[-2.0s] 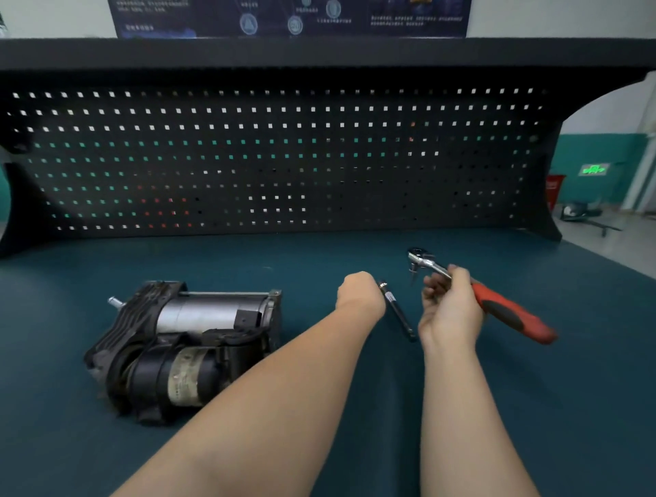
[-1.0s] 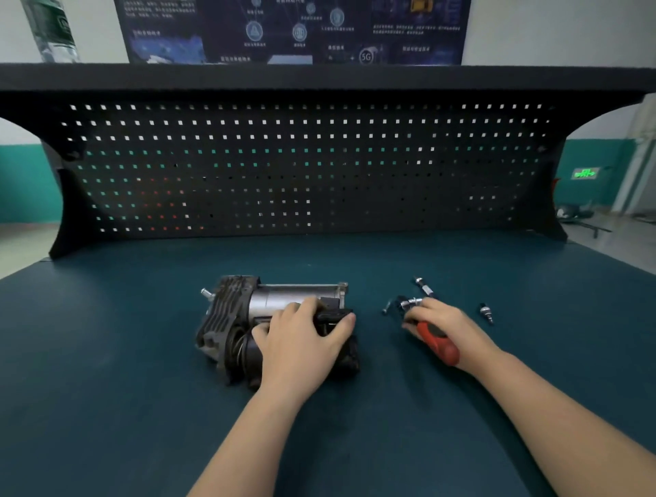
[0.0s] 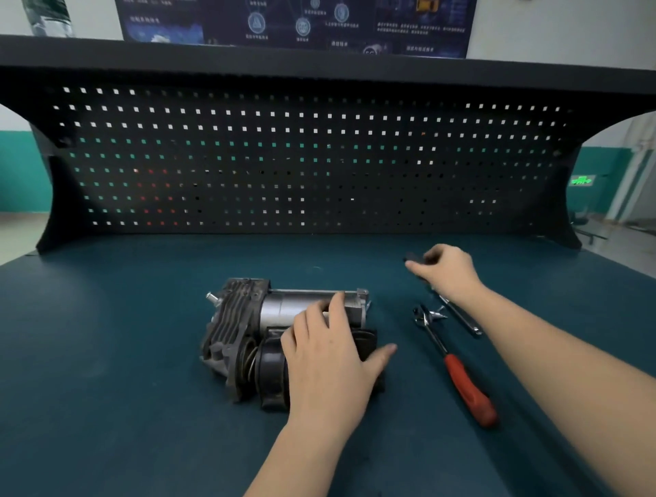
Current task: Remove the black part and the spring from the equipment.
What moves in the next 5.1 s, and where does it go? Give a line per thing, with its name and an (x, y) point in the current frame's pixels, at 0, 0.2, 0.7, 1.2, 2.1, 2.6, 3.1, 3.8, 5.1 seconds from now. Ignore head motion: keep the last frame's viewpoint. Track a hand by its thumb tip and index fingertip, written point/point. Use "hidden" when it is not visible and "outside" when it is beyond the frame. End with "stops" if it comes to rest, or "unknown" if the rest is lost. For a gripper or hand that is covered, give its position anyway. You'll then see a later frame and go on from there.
silver compressor motor body: (287, 310) (284, 310) (284, 311) (279, 311) (291, 317) (293, 320) (296, 317) (294, 322) (287, 324)
black cylindrical part with label: (316, 367) (317, 368) (319, 369) (314, 365) (367, 360) (402, 234) (377, 260) (369, 267) (369, 267)
small black plastic connector: (417, 260) (407, 276) (418, 285) stops
metal coil spring: (251, 366) (251, 366) (251, 366) (251, 366) (251, 366) (284, 348) (284, 329) (365, 247) (382, 284)
left hand: (397, 338)/(339, 287) (390, 350)/(337, 304) (387, 351)/(337, 318) (361, 334)/(349, 312) (278, 382)/(269, 346) (292, 361)/(281, 334) (296, 343)/(281, 326) (328, 296)/(294, 250) (279, 319)/(220, 277)
right hand: (406, 263)/(422, 266) (402, 287)/(414, 277) (363, 306)/(367, 304) (363, 282)/(363, 304) (391, 352)/(388, 331) (420, 225)/(425, 234) (384, 249)/(399, 253) (364, 253)/(367, 245) (345, 288)/(339, 300)

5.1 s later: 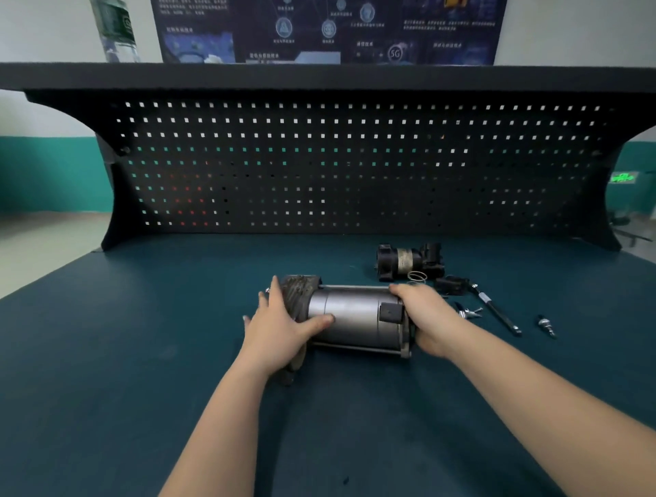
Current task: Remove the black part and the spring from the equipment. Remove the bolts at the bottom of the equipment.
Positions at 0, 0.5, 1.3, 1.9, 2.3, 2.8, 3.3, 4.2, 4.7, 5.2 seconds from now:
red-handled ratchet wrench: (460, 310) (460, 310) (475, 336) (498, 346) (483, 400) (458, 387) (463, 373) (419, 301) (471, 364) (472, 373)
left hand: (328, 312)/(272, 274) (243, 280)/(260, 276) (392, 321)/(391, 334) (338, 297)/(356, 296) (337, 310)/(363, 307) (333, 314)/(361, 320) (308, 324)/(319, 335) (385, 350)/(403, 363) (383, 353)/(395, 367) (385, 358)/(397, 371)
right hand: (385, 286)/(379, 297) (332, 341)/(405, 311) (446, 335)/(494, 335) (484, 352)/(504, 359) (473, 402)/(496, 402) (455, 396)/(454, 380) (435, 379)/(438, 356) (383, 284)/(402, 287) (466, 334)/(479, 335) (475, 340)/(480, 342)

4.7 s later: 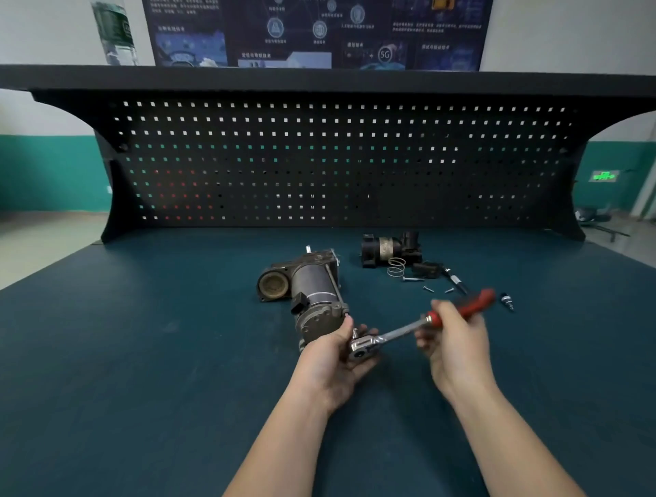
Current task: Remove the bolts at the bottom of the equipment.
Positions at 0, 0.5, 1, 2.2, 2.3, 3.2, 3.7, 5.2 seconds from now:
red-handled ratchet wrench: (428, 321) (430, 329) (413, 296) (423, 290) (419, 292) (381, 272) (418, 271) (424, 281)
left hand: (359, 319)/(369, 330) (361, 323)/(371, 333) (359, 323)/(371, 329) (371, 294)/(375, 304) (372, 295)/(374, 305) (373, 304)/(376, 301) (372, 295)/(374, 302) (371, 302)/(377, 306)
right hand: (428, 301)/(439, 301) (437, 306)/(441, 308) (398, 269)/(417, 260) (425, 267)/(427, 276) (422, 267)/(422, 279) (357, 271)/(382, 260) (418, 241)/(426, 246) (431, 260)/(434, 265)

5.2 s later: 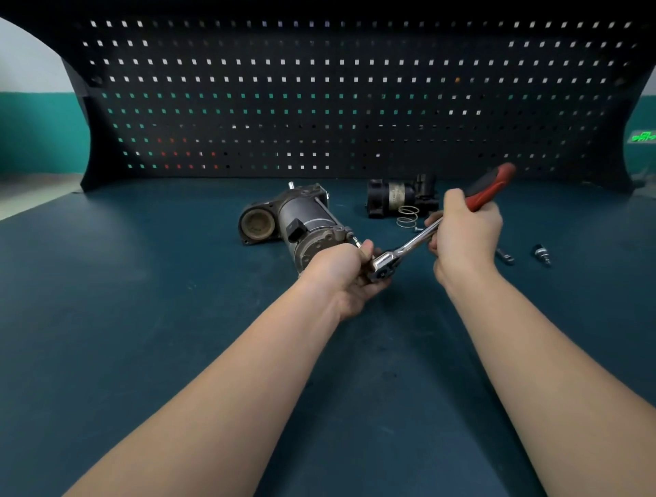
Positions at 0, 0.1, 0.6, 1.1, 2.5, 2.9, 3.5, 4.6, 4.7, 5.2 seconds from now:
red-handled ratchet wrench: (443, 221) (440, 219) (436, 205) (427, 189) (405, 185) (433, 236) (434, 234) (437, 215) (431, 253) (431, 203)
right hand: (453, 195)/(457, 201) (449, 193)/(454, 198) (441, 162)/(449, 176) (422, 144)/(434, 154) (381, 161)/(404, 135) (446, 206)/(444, 216) (449, 202)/(440, 214) (451, 180)/(449, 191) (440, 228)/(435, 237) (438, 161)/(446, 166)

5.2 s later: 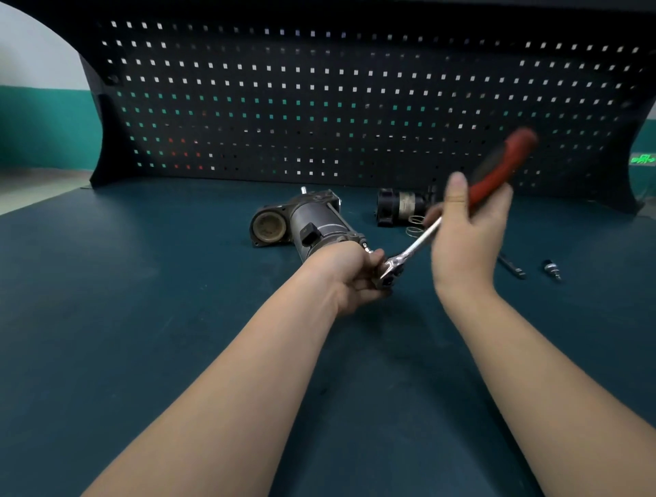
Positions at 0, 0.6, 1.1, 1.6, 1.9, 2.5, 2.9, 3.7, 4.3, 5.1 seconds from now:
red-handled ratchet wrench: (451, 213) (441, 208) (425, 203) (451, 203) (430, 193) (427, 194) (446, 237) (441, 199) (443, 196) (416, 205)
left hand: (384, 262)/(387, 262) (383, 264)/(389, 260) (388, 261)/(394, 260) (396, 251)/(395, 264) (387, 260)/(391, 264) (388, 254)/(395, 266) (387, 248)/(391, 260) (392, 251)/(395, 260) (393, 252)/(395, 259) (388, 259)/(395, 262)
right hand: (459, 172)/(468, 178) (430, 172)/(451, 165) (402, 183)/(425, 161) (455, 164)/(457, 170) (414, 161)/(433, 152) (408, 163)/(427, 147) (456, 207)/(451, 217) (439, 160)/(453, 160) (438, 156)/(446, 159) (391, 184)/(407, 175)

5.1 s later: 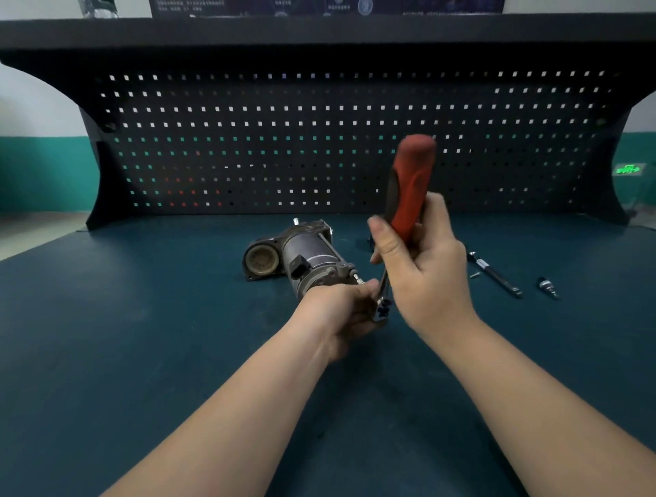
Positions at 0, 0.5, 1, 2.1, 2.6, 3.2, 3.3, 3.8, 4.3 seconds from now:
red-handled ratchet wrench: (400, 236) (426, 226) (434, 282) (433, 250) (380, 244) (368, 237) (414, 222) (363, 248) (420, 222)
right hand: (373, 216)/(389, 206) (416, 191)/(423, 204) (436, 256)/(434, 265) (434, 224)/(434, 235) (350, 236)/(376, 244) (340, 232)/(358, 235) (395, 201)/(401, 219) (338, 249)/(357, 242) (408, 197)/(411, 214)

